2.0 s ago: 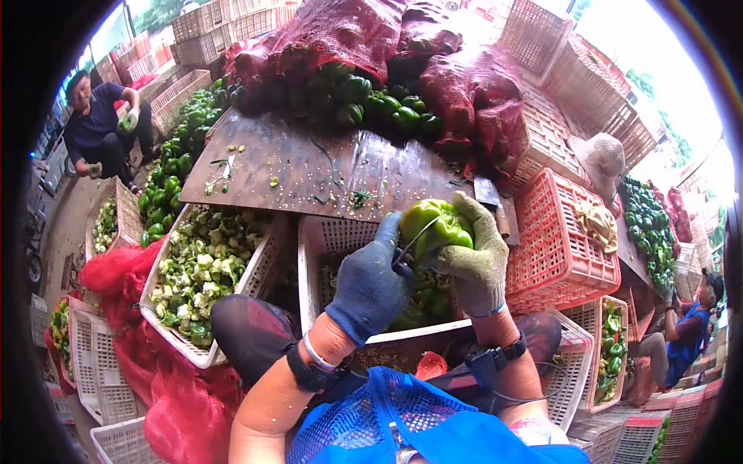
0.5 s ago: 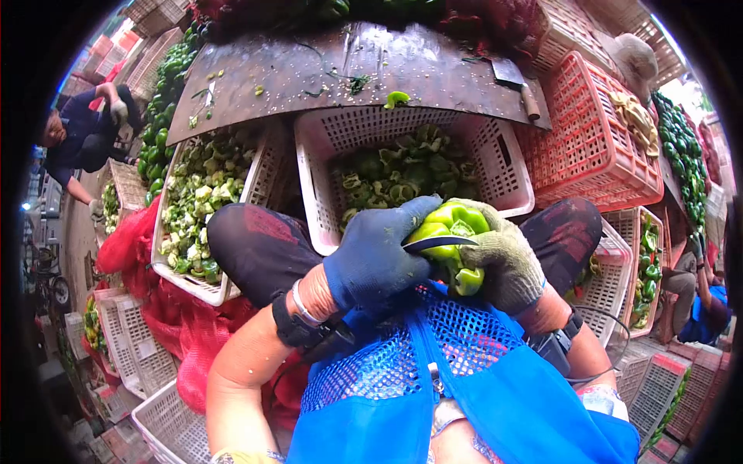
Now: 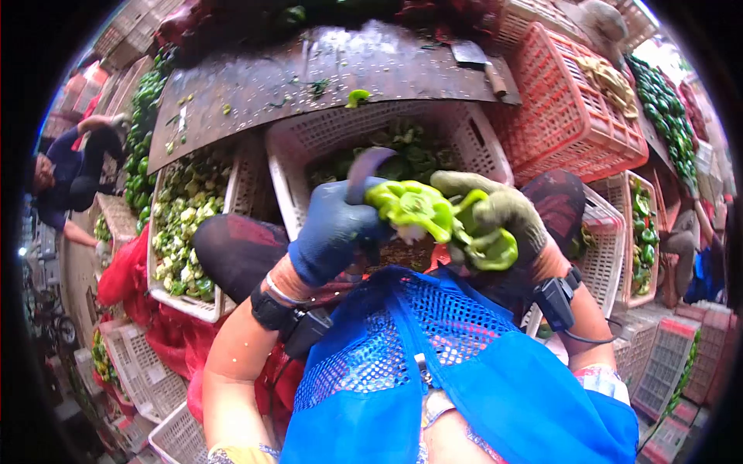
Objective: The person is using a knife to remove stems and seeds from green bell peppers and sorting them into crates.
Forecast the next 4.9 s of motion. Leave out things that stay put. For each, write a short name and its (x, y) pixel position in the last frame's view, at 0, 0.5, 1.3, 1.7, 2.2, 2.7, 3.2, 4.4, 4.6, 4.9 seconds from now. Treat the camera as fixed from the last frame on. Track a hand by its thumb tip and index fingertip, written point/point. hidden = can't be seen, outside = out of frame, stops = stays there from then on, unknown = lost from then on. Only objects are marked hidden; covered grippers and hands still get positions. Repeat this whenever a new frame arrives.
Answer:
curved knife: (362, 172) (341, 148) (369, 181) (362, 71) (423, 168) (382, 178) hidden (256, 88) (268, 81) (320, 76)
light green bell pepper: (425, 215) (418, 165) (408, 196) (404, 108) (440, 179) (417, 208) (149, 195) hidden hidden hidden
green bell pepper: hidden hidden hidden hidden hidden hidden hidden outside (364, 33) (347, 67)
left hand: (398, 230)/(401, 201) (392, 183)/(398, 150) (405, 226)/(405, 176) (472, 183)/(471, 121) (441, 203)/(444, 164) (411, 234)/(417, 189) (138, 213)/(122, 192) (267, 87)/(275, 89) (282, 84)/(286, 83) (334, 95)/(326, 67)
right hand: (483, 208)/(433, 183) (616, 189)/(612, 175) (422, 221)/(417, 195) (430, 179)/(432, 170) (446, 176)/(438, 178) (422, 194)/(414, 196) (495, 155)/(496, 121) (343, 7)/outside (358, 28)/(366, 15) (367, 57)/(360, 47)

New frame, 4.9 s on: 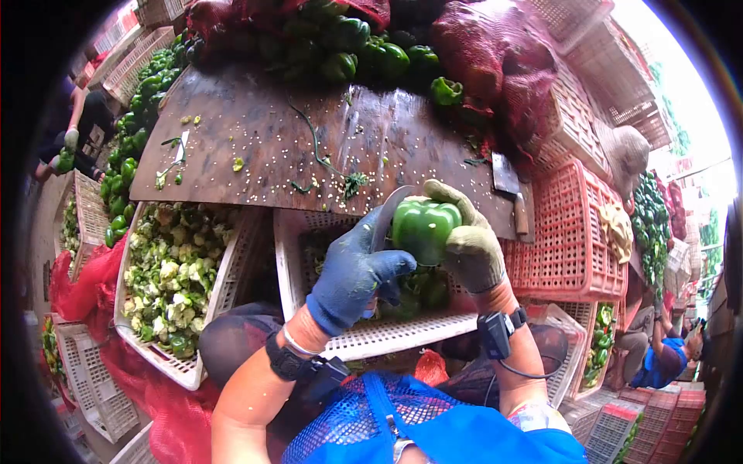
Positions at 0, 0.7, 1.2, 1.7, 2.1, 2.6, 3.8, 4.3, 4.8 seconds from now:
curved knife: (385, 217) (370, 317) (372, 339) (374, 362) (375, 380) (402, 350) (373, 300) (408, 313) (378, 308)
green bell pepper: (425, 229) (424, 341) (403, 333) (372, 358) (399, 388) (417, 372) (414, 319) (400, 317) (377, 331)
left hand: (403, 261)/(391, 198) (405, 357)/(402, 303) (382, 384)/(372, 358) (354, 395)/(318, 345) (401, 420)/(391, 366) (413, 396)/(408, 355) (410, 349)/(405, 297) (393, 327)/(377, 316) (371, 329)/(359, 318)
right hand: (453, 232)/(433, 185) (442, 359)/(450, 280) (425, 339)/(429, 258) (378, 417)/(384, 300) (399, 421)/(396, 329) (426, 387)/(400, 329) (433, 304)/(416, 279) (413, 315)/(400, 295) (382, 322)/(372, 295)

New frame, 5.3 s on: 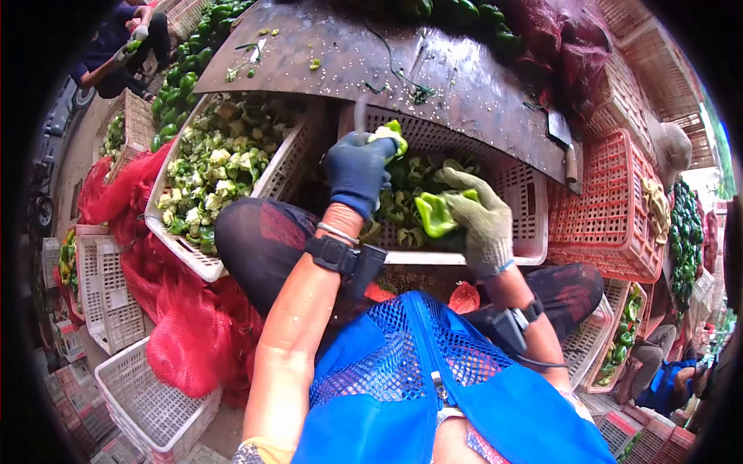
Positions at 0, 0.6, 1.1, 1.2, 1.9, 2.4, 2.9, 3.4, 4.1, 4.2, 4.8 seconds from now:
curved knife: (360, 116) (360, 118) (414, 130) (414, 119) (372, 71) (396, 58) (508, 131) (500, 145) (461, 183) (481, 144) (435, 140)
green bell pepper: (439, 211) (398, 139) (412, 162) (400, 147) hidden hidden hidden hidden hidden hidden hidden
green bell pepper: hidden hidden hidden hidden outside (478, 61) (521, 147) (547, 147) (505, 171) (501, 174) (484, 193)
left hand: (397, 140)/(390, 145) (395, 138)/(402, 141) (414, 170)/(414, 139) (388, 146)/(385, 113) (384, 80)/(378, 68) (415, 61)/(412, 73) (484, 173)/(520, 108) (483, 196)/(495, 143) (490, 198)/(476, 135) (483, 198)/(470, 141) (444, 161)/(444, 151)
right hand: (450, 197)/(448, 174) (431, 174)/(436, 150) (407, 179)/(407, 183) (391, 170)/(391, 176) (451, 10)/outside (482, 67)/(492, 42) (573, 145)/(528, 103) (568, 155)/(589, 125) (514, 200)/(516, 141) (508, 201)/(511, 145) (494, 202)/(498, 159)

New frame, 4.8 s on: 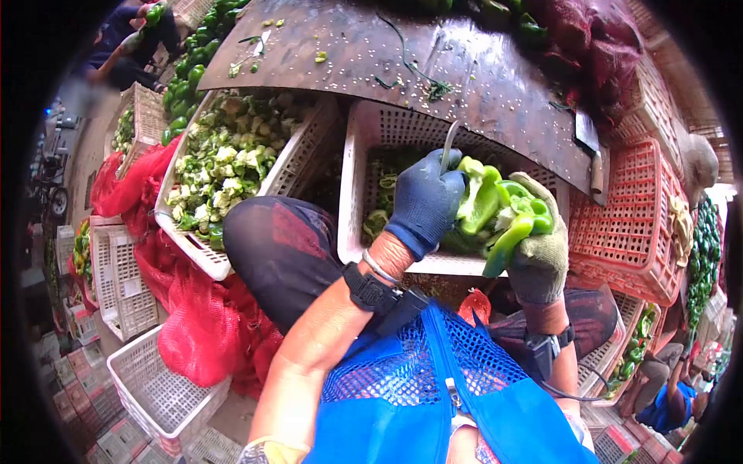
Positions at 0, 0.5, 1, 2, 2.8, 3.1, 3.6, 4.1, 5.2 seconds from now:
curved knife: (448, 146) (525, 180) (425, 104) (294, 43) (412, 59) (505, 120) (551, 211) (514, 190) hidden
green bell pepper: (499, 212) (517, 210) (487, 195) hidden hidden hidden hidden hidden hidden
misshapen green bell pepper: (532, 31) (532, 31) (532, 31) (532, 31) (506, 105) (528, 167) (510, 194) (476, 190) (463, 186)
left hand: (457, 172)/(459, 159) (501, 202)/(509, 172) (451, 120)/(458, 138) (298, 61)/(310, 49) (426, 84)/(423, 64) (506, 166)/(513, 146) (510, 251)/(507, 228) (473, 239)/(478, 223) (464, 238)/(472, 217)
right hand: (507, 228)/(517, 175) (533, 200)/(504, 182) (498, 193)/(504, 159) (504, 48)/(521, 30) (532, 77)/(497, 76) (579, 154)/(534, 140) (540, 214)/(512, 181) (503, 194)/(477, 185) (467, 194)/(454, 180)

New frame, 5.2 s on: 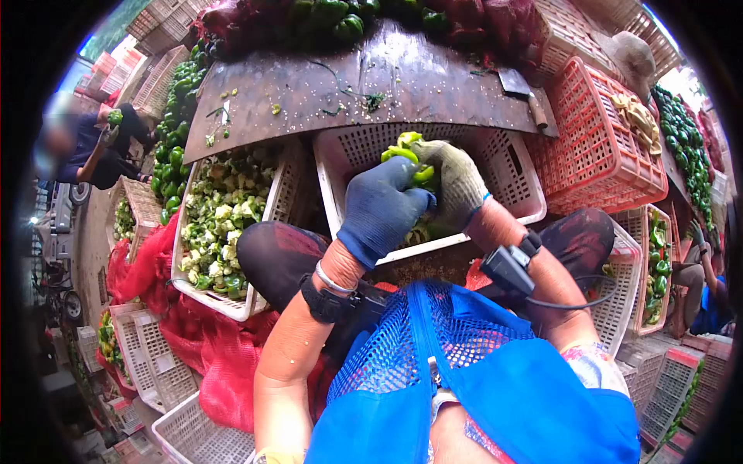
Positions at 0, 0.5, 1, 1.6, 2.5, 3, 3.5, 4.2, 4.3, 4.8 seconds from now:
curved knife: hidden (364, 135) (449, 187) (169, 226) (350, 98) (388, 104) (360, 125) (378, 148) (374, 119) (414, 148)
misshapen green bell pepper: (409, 160) (420, 161) (404, 169) (620, 218) hidden hidden hidden hidden hidden hidden
green bell pepper: (434, 22) (434, 22) (434, 22) (434, 22) (430, 27) (417, 107) (424, 139) (433, 173) (412, 148) (426, 177)
left hand: (419, 193)/(418, 175) (382, 168)/(380, 156) (434, 199)/(428, 194) (161, 192)/(162, 191) (358, 110)/(361, 106) (408, 133)/(403, 94) (403, 148)/(409, 121) (402, 200)/(382, 132) (414, 177)/(390, 107) (424, 185)/(414, 153)
right hand: (407, 160)/(396, 156) (421, 140)/(405, 145) (425, 164)/(412, 165) (624, 190)/(630, 178) (428, 30)/(430, 23) (428, 101)/(420, 93) (416, 190)/(441, 95) (443, 204)/(427, 119) (417, 191)/(407, 100) (414, 197)/(414, 154)

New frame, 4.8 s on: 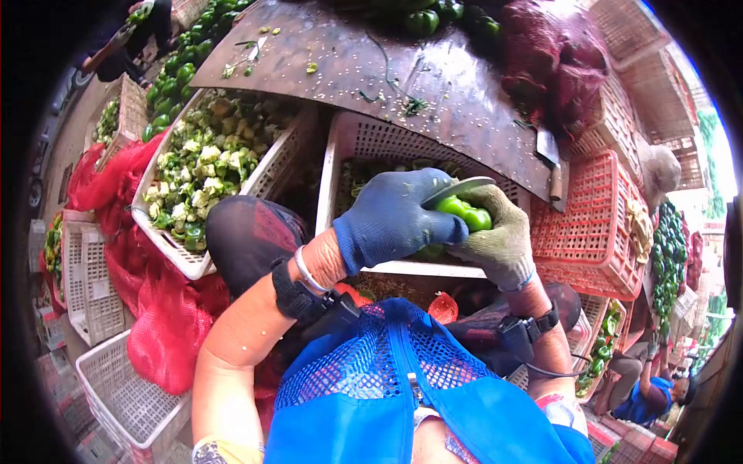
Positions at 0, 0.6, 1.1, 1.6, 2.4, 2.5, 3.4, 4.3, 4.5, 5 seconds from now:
curved knife: (460, 188) (462, 163) (462, 168) (371, 88) (218, 122) (229, 133) hidden (72, 208) (97, 203) (150, 196)
green bell pepper: (457, 220) (494, 195) (446, 183) (401, 154) hidden hidden hidden hidden hidden hidden
cut green pepper half with core: (194, 235) (194, 235) (194, 235) (194, 235) (194, 235) (194, 235) (171, 216) (202, 213) (264, 241) (248, 238)
left hand: (456, 230)/(456, 191) (454, 201)/(450, 164) (439, 177)/(434, 174) (370, 120)/(361, 119) (210, 138)/(213, 136) (217, 152)/(220, 151) (159, 216)/(159, 212) (144, 216)/(130, 173) (224, 208)/(236, 174) (208, 205)/(218, 188)
right hand: (438, 236)/(453, 191) (501, 208)/(471, 172) (457, 175)/(435, 165) (417, 136)/(403, 124) (416, 187)/(414, 168) (411, 185)/(409, 167) (404, 187)/(403, 169) (275, 214)/(248, 150) (288, 248)/(264, 186) (300, 246)/(272, 186)

